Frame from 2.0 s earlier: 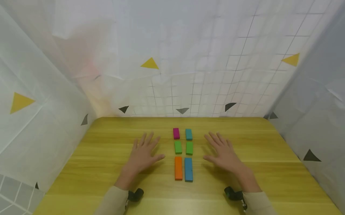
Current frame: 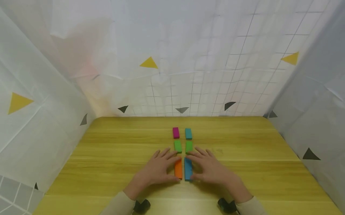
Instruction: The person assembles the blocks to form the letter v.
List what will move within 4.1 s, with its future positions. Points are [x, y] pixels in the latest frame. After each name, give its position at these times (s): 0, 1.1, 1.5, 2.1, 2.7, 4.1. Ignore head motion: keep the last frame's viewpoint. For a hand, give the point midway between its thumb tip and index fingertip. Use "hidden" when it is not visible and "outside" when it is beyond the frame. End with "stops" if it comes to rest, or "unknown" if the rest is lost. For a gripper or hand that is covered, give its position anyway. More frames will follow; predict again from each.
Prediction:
left hand: [185, 168] [185, 170] [185, 170] [185, 174] [185, 177] [184, 177]

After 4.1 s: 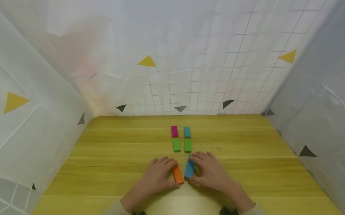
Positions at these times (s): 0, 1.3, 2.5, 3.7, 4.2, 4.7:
left hand: [183, 175] [184, 176] [183, 176] [185, 178] [190, 185] [193, 189]
right hand: [192, 169] [193, 174] [193, 174] [198, 162] [197, 156] [194, 150]

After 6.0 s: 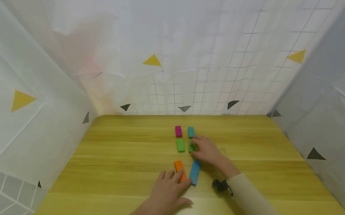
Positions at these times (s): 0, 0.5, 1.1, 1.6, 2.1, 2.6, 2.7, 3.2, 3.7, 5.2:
short green block: [192, 146] [192, 146] [193, 148] [195, 150] [196, 151] [199, 152] stops
right hand: [195, 150] [195, 149] [196, 150] [197, 151] [199, 153] [202, 153] [202, 154] [202, 156] stops

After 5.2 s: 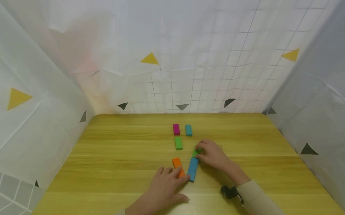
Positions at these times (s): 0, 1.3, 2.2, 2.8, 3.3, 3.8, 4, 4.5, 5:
right hand: [199, 154] [198, 153] [196, 137] [194, 132] [192, 132] stops

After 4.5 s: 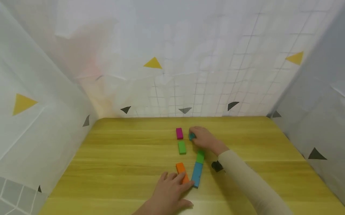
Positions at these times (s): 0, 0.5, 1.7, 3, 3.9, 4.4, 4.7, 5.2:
short teal block: [192, 136] [192, 136] [199, 138] [202, 143] stops
right hand: [196, 137] [194, 137] [202, 139] [205, 145] [205, 146] stops

